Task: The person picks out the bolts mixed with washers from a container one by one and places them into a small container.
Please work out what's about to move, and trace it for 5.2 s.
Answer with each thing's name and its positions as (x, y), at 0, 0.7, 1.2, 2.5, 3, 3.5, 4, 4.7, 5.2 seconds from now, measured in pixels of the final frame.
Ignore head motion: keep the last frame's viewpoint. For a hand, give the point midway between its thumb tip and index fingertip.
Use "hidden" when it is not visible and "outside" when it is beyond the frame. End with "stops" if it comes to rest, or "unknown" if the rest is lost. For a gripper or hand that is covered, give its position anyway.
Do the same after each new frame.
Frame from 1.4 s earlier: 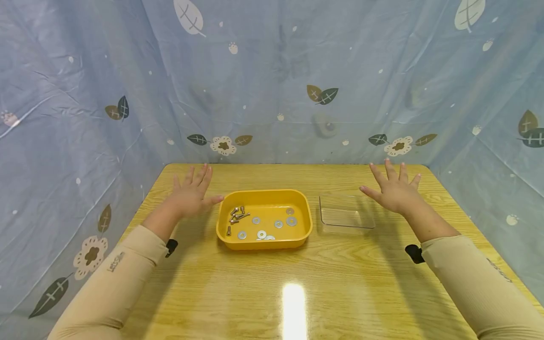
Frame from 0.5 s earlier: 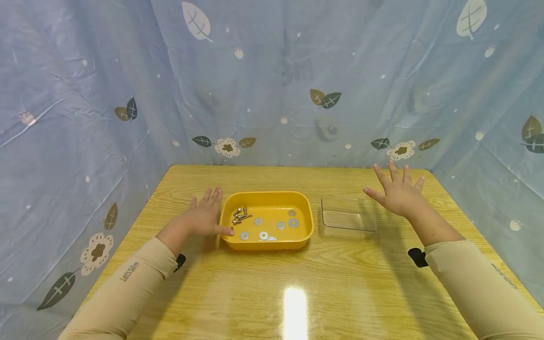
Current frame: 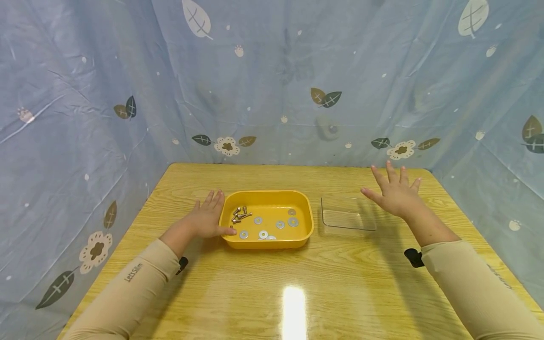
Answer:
right hand: (370, 177) (356, 171) (323, 164) (242, 194) (241, 215) (245, 218) (252, 217) (256, 221) (255, 221)

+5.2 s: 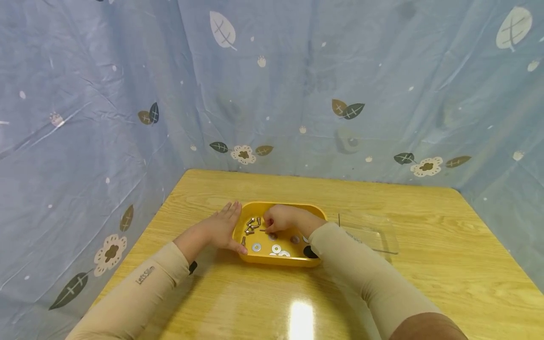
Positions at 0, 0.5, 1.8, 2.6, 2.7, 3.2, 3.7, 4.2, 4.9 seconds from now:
thin metal bolt: (264, 230) (264, 231) (269, 227) (271, 227) (271, 227) (271, 228) (273, 216) (292, 206) (337, 199)
right hand: (269, 232) (266, 233) (269, 231) (272, 232) (272, 232) (272, 230) (274, 219) (292, 210) (338, 201)

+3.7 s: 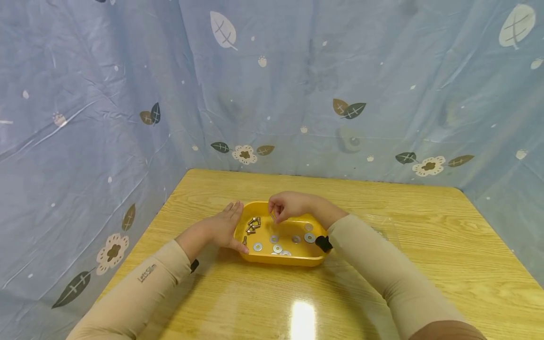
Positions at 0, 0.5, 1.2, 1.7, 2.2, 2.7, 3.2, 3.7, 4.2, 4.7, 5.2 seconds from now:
thin metal bolt: (274, 216) (292, 206) (337, 198) (360, 206) (375, 218) (378, 223) (377, 224) (366, 234) stops
right hand: (274, 219) (293, 210) (339, 201) (363, 209) (377, 221) (380, 226) (381, 225) (374, 217) (347, 192) (310, 186) (269, 200)

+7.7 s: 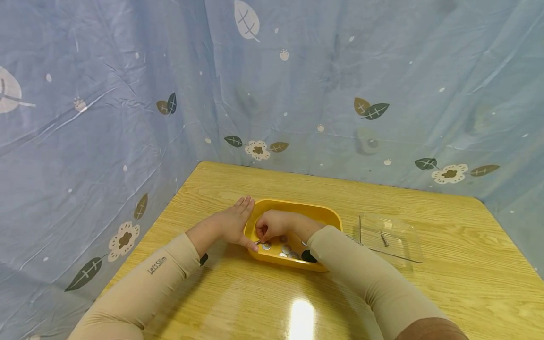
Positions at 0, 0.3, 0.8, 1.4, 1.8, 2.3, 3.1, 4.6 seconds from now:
thick metal bolt: (259, 242) (265, 239) (278, 229) (280, 225) (281, 223) (281, 224) (279, 228) (344, 199)
right hand: (263, 242) (273, 238) (287, 231) (282, 229) (279, 229) (281, 229) (281, 232) (344, 203)

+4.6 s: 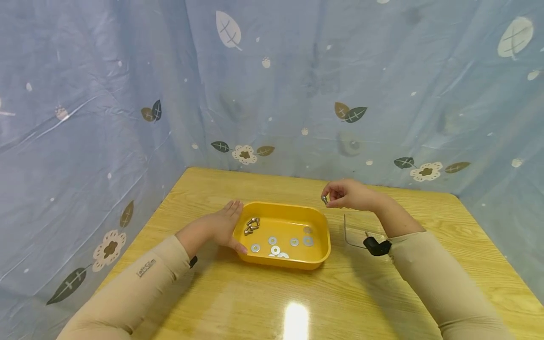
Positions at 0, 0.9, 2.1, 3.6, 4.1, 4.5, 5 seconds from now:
thick metal bolt: (326, 199) (377, 214) (380, 223) hidden hidden (371, 236) (371, 236)
right hand: (326, 204) (379, 217) (382, 226) (307, 200) (272, 205) (260, 211) (260, 222)

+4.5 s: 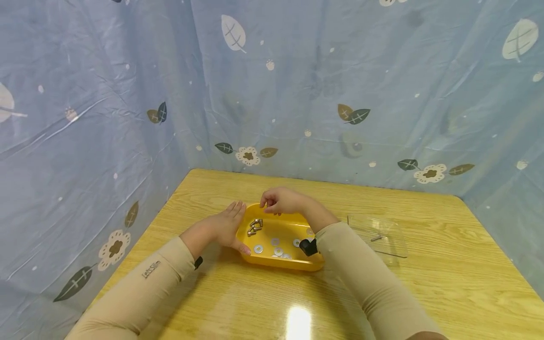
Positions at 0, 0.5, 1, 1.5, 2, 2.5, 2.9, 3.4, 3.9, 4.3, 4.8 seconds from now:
right hand: (264, 211) (263, 222) (263, 227) (261, 227) (261, 227) stops

